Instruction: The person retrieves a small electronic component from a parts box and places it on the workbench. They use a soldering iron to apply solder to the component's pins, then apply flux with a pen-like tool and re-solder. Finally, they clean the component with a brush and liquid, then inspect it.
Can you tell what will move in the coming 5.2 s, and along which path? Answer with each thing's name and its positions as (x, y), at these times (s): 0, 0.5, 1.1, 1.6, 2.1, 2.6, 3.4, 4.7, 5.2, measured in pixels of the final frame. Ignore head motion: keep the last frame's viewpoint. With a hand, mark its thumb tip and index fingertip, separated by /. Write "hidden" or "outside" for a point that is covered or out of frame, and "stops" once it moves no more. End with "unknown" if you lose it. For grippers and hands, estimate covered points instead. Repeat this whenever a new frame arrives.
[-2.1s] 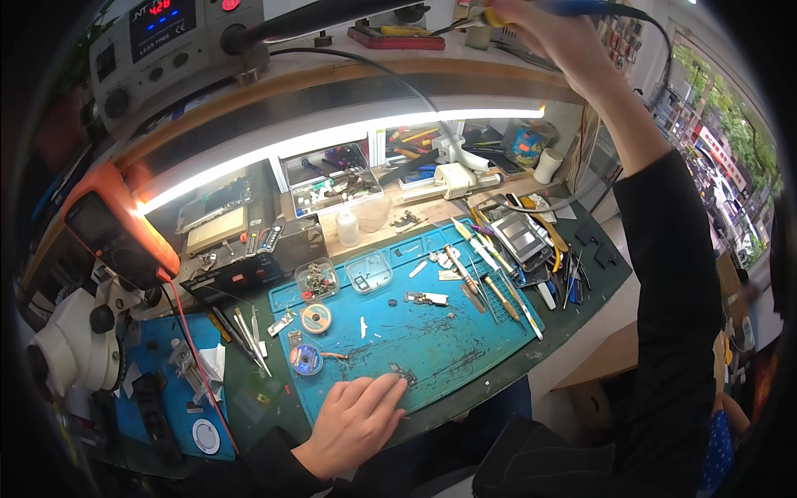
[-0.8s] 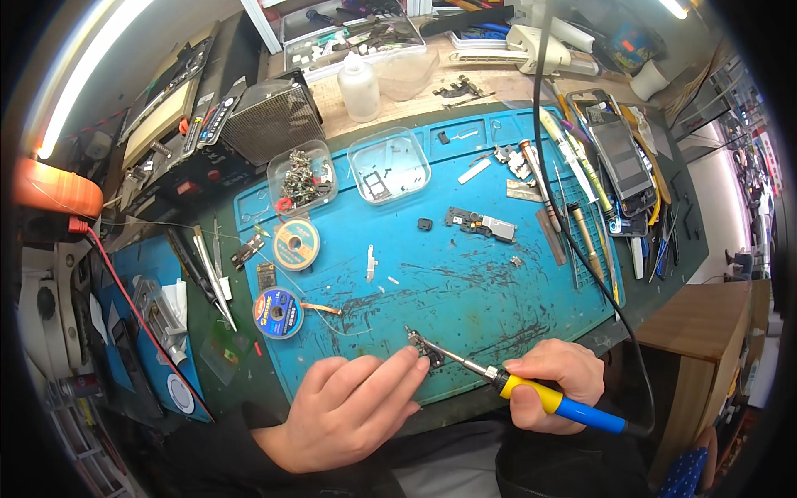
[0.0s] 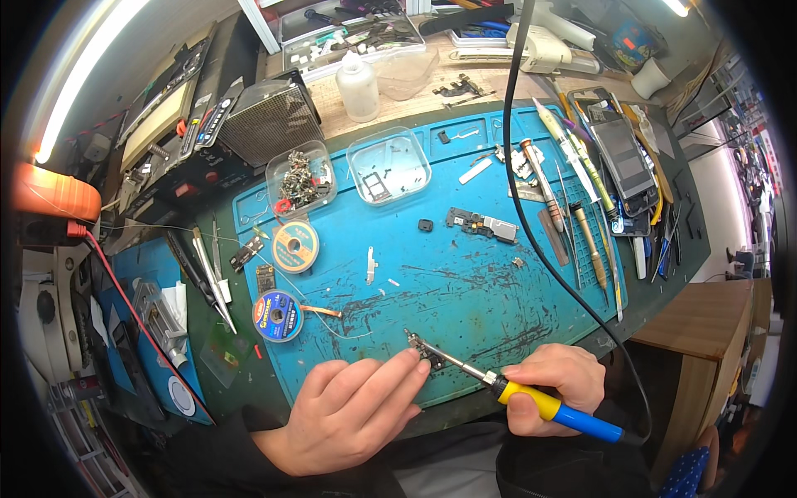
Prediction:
soldering iron with yellow and blue handle: (523, 397) (523, 397) (526, 399) (545, 380) hidden hidden hidden hidden hidden
small phone circuit board: (425, 351) (424, 351) (424, 351) (426, 353) (416, 336) (421, 339) (431, 343) (417, 356) (417, 356)
right hand: (492, 396)/(505, 370) (494, 395)/(506, 369) (495, 396)/(507, 370) (518, 395)/(547, 360) unknown

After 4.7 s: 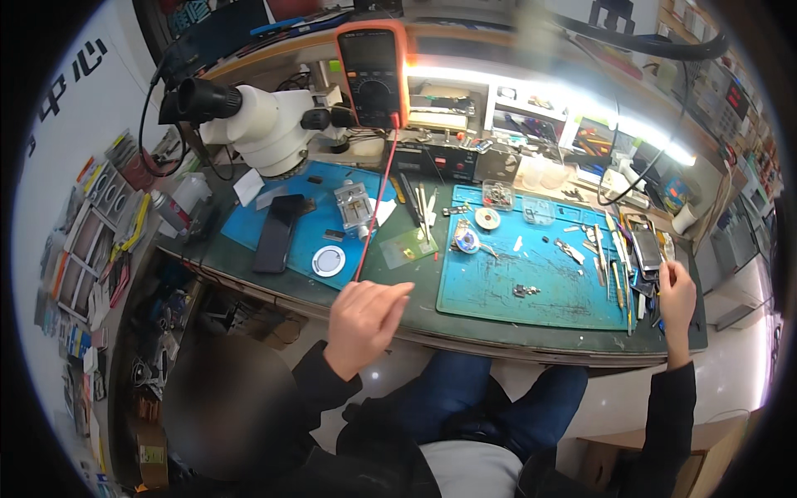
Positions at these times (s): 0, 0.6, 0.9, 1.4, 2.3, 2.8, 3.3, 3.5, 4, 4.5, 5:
white toothbrush: (644, 301) (644, 301) (644, 301) (640, 301) (671, 304) (693, 334) (606, 372) (545, 394) (500, 406) (505, 405) (521, 397)
translucent plastic squeeze bottle: (527, 172) (527, 172) (527, 172) (527, 172) (527, 172) (507, 164) (489, 236) (472, 326) (446, 354) (456, 356) (400, 257)
left hand: (405, 300)/(410, 287) (317, 283)/(324, 271) (304, 285)/(315, 274) (292, 283)/(302, 274) (387, 274)/(396, 261) (517, 176)/(501, 123) (483, 237)/(496, 199) (451, 333)/(490, 303) (425, 352)/(449, 343) (432, 353)/(454, 344) (394, 270)/(391, 234)
right hand: (664, 264)/(665, 267) (657, 308)/(654, 305) (644, 304)/(645, 303) (630, 306)/(639, 300) (673, 322)/(672, 317) (676, 362)/(672, 349) (599, 387)/(581, 368) (548, 415)/(521, 387) (507, 421)/(476, 398) (511, 422)/(479, 398) (530, 418)/(499, 391)

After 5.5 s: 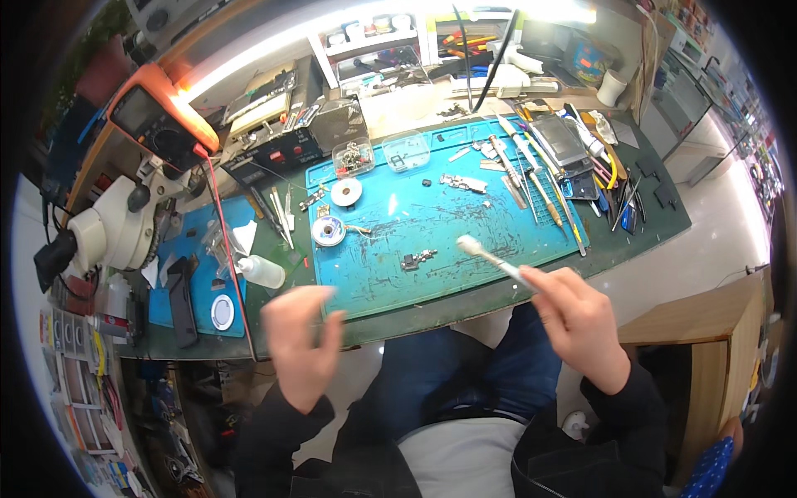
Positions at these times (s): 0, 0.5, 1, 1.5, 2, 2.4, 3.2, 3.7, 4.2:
white toothbrush: (508, 269) (485, 257) (475, 264) (467, 268) (489, 240) (480, 254) (487, 256) (462, 262) (484, 234)
left hand: (330, 320)/(312, 288) (410, 272)/(407, 260) (409, 273)/(406, 260) (410, 273)/(407, 262) (410, 273)/(408, 260) (411, 275)/(407, 260) (402, 264)/(395, 248) (410, 273)/(402, 262) (411, 272)/(402, 260)
right hand: (537, 300)/(526, 269) (529, 294)/(501, 265) (524, 296)/(492, 264) (518, 297)/(484, 270) (528, 279)/(501, 252) (525, 288)/(496, 258) (526, 287)/(505, 257) (512, 290)/(478, 264) (523, 267)/(496, 235)

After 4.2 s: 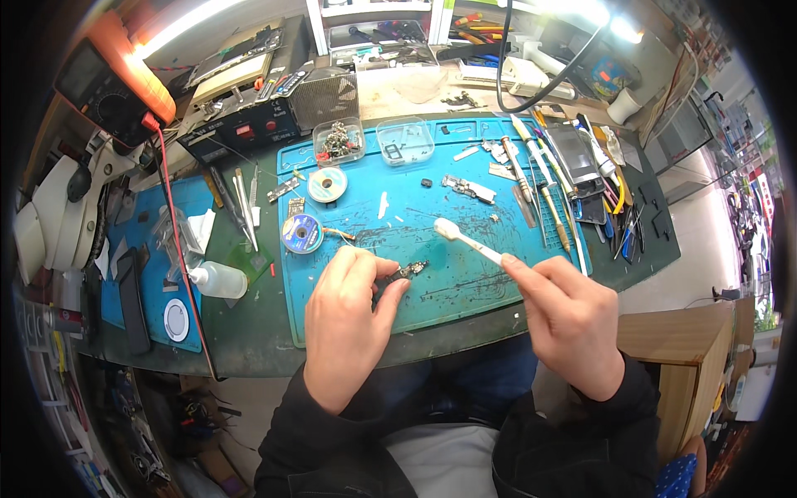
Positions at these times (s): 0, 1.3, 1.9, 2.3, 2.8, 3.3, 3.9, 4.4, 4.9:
small phone circuit board: (406, 271) (406, 271) (392, 271) (395, 271) (409, 265) (425, 260) (429, 267) stops
white toothbrush: (492, 255) (504, 254) (478, 276) (476, 261) (549, 163) (511, 146) stops
left hand: (399, 286)/(389, 272) (398, 285)/(387, 276) (392, 289)/(380, 270) (394, 291)/(381, 276) (380, 280)/(376, 273) (410, 282)/(408, 260) (413, 289)/(409, 271) stops
right hand: (528, 295)/(507, 259) (535, 292)/(517, 256) (514, 312)/(493, 280) (518, 298)/(494, 265) (572, 220)/(561, 179) (441, 262)/(440, 251) (446, 275)/(450, 258) stops

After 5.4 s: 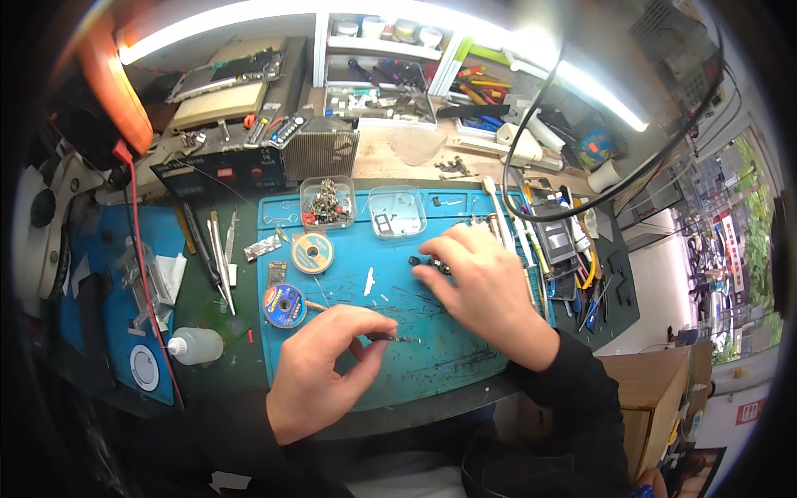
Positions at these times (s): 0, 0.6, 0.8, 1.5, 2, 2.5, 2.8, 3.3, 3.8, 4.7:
small phone circuit board: (392, 337) (361, 283) (363, 282) (362, 288) (360, 290) (357, 287) (359, 288) (375, 303) (374, 303) hidden
small black rubber cap: (413, 260) (396, 268) (399, 270) (385, 289) (385, 291) (381, 291) (383, 292) (385, 303) (383, 303) hidden
left hand: (376, 347)/(390, 327) (351, 293)/(346, 257) (349, 294)/(350, 261) (353, 301)/(356, 265) (354, 301)/(357, 270) (355, 298)/(353, 269) (355, 298)/(353, 268) (372, 314)/(383, 305) (369, 309)/(379, 301) (339, 331)/(344, 318)
right hand: (422, 268)/(433, 259) (400, 266)/(389, 256) (406, 270)/(389, 257) (395, 293)/(376, 276) (394, 294)/(378, 278) (390, 301)/(378, 282) (393, 296)/(382, 284) (390, 307)/(385, 297) (389, 308)/(382, 300) (364, 328)/(360, 315)

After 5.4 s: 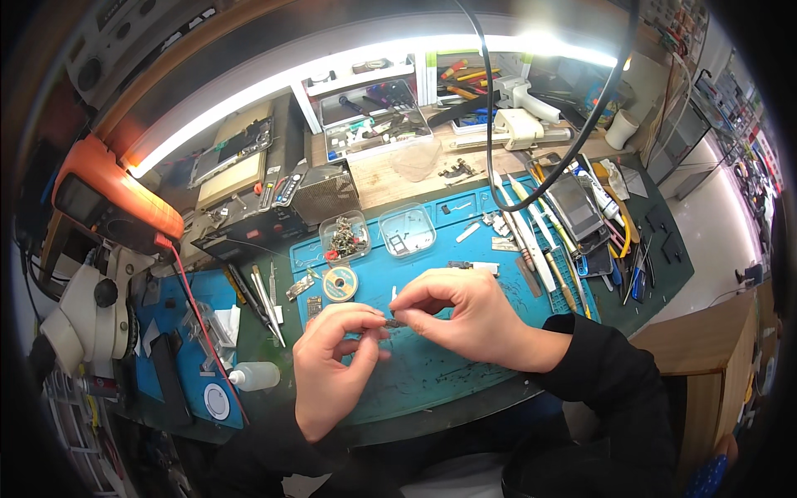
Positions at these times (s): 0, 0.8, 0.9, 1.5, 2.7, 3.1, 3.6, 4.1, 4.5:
right hand: (402, 316)/(394, 307) (401, 317)/(392, 305) (401, 317)/(391, 306) (406, 307)/(400, 305) (404, 329)/(394, 318) (399, 331)/(389, 316) (412, 304)/(407, 296) (412, 308)/(399, 302) (408, 310)/(400, 301)

